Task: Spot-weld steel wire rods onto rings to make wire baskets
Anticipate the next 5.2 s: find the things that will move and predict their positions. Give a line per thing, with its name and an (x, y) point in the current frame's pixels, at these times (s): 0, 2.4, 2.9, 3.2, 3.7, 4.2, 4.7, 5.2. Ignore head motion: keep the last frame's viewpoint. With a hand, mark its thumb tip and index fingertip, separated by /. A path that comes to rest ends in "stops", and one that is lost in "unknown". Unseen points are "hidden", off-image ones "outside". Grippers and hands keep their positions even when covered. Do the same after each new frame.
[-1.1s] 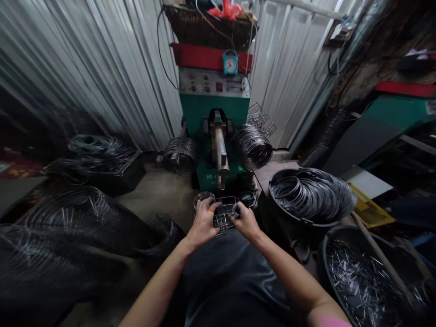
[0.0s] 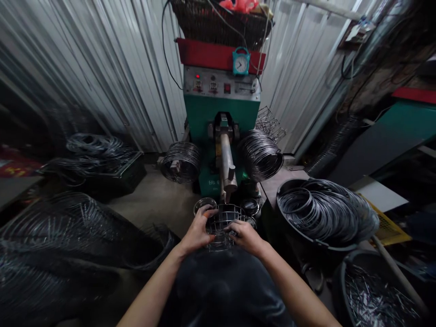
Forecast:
round wire basket: (223, 227) hidden (207, 238) (207, 238) (223, 210) (222, 229) (227, 233) (225, 232)

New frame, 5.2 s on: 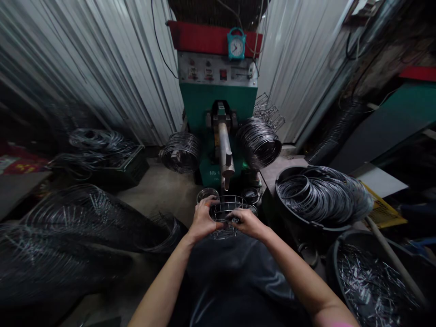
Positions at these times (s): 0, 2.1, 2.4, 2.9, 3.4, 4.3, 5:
round wire basket: (225, 216) (221, 195) (218, 199) (230, 212) (233, 217) (226, 206) (225, 199)
left hand: (223, 224)/(219, 202) (216, 203)/(202, 183) (213, 204)/(201, 190) (230, 228)/(217, 199) (226, 226)/(221, 200) (224, 206)/(220, 185) (225, 198)/(216, 178)
right hand: (230, 223)/(225, 221) (256, 212)/(257, 213) (261, 215)/(260, 214) (246, 231)/(242, 221) (234, 223)/(227, 221) (231, 207)/(225, 206) (245, 209)/(246, 206)

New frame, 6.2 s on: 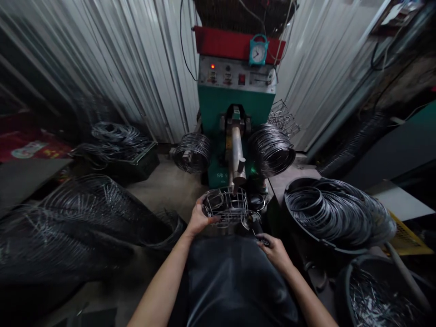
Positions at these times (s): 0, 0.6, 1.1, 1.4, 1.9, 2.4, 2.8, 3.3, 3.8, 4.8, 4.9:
round wire basket: (225, 208) (234, 226) (235, 228) (237, 227) (234, 226) (232, 215) (231, 212) (230, 204) (230, 200) stops
left hand: (221, 216)/(209, 195) (230, 237)/(228, 208) (232, 241)/(230, 212) (231, 238)/(229, 208) (228, 234)/(227, 205) (227, 220)/(226, 195) (228, 212)/(227, 190) (230, 205)/(225, 182) (230, 198)/(223, 179) (227, 199)/(221, 176) (222, 202)/(214, 179)
right hand: (257, 241)/(254, 239) (243, 235)/(245, 230) (240, 234)/(240, 232) (239, 236)/(233, 234) (238, 236)/(232, 232) (237, 223)/(230, 220) (235, 213)/(231, 210) (250, 218)/(248, 215) (266, 236)/(269, 230) (270, 233)/(269, 231) (269, 233)/(269, 231)

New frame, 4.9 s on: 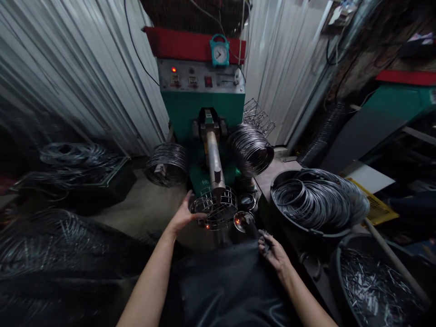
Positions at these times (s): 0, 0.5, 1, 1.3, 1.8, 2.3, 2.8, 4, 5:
round wire basket: (214, 208) (214, 212) (220, 230) (224, 233) (224, 239) (222, 232) (218, 228) (218, 213) hidden
left hand: (207, 212)/(196, 190) (206, 220)/(195, 204) (216, 246)/(206, 216) (222, 247)/(215, 217) (221, 247)/(214, 215) (218, 242)/(214, 210) (214, 233)/(212, 205) (217, 213)/(206, 192) unknown
right hand: (261, 234)/(260, 232) (268, 236)/(265, 233) (252, 257)/(247, 249) (233, 239)/(230, 231) (228, 249)/(221, 242) (227, 242)/(221, 239) (222, 234)/(217, 233) (239, 229)/(239, 226) (252, 246)/(251, 244)

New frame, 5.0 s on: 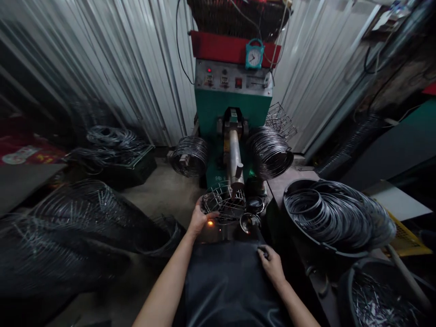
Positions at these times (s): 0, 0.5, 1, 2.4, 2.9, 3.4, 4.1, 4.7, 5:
round wire basket: hidden (230, 227) (233, 232) (228, 212) (229, 205) (231, 218) (231, 215) (228, 217) (195, 254)
right hand: (259, 248)/(258, 247) (239, 239)/(236, 232) (236, 242)/(229, 234) (236, 212)/(233, 204) (248, 240)/(246, 238) (252, 278)/(251, 281) (235, 193)/(234, 195) (238, 190)/(239, 194) (233, 206)/(235, 210)

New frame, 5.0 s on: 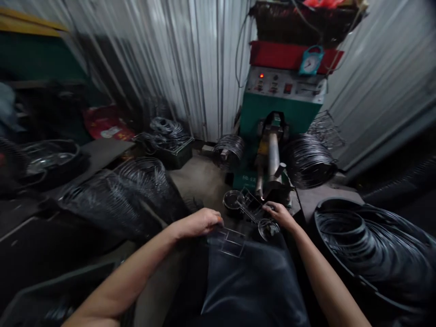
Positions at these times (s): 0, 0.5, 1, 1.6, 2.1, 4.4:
round wire basket: (225, 237) (186, 208) (186, 214) (186, 214) (186, 214) hidden
round wire grid jig: (253, 208) (245, 226) (241, 236) (253, 276) (253, 275) hidden
left hand: (218, 227)/(223, 230) (179, 211)/(183, 211) (206, 219)/(208, 211) (184, 226)/(186, 229) (171, 216)/(170, 217) unknown
right hand: (262, 205)/(263, 210) (254, 221)/(254, 227) (262, 238)/(263, 242) (276, 273)/(277, 268) (276, 268)/(277, 266) (348, 209)/(339, 213)

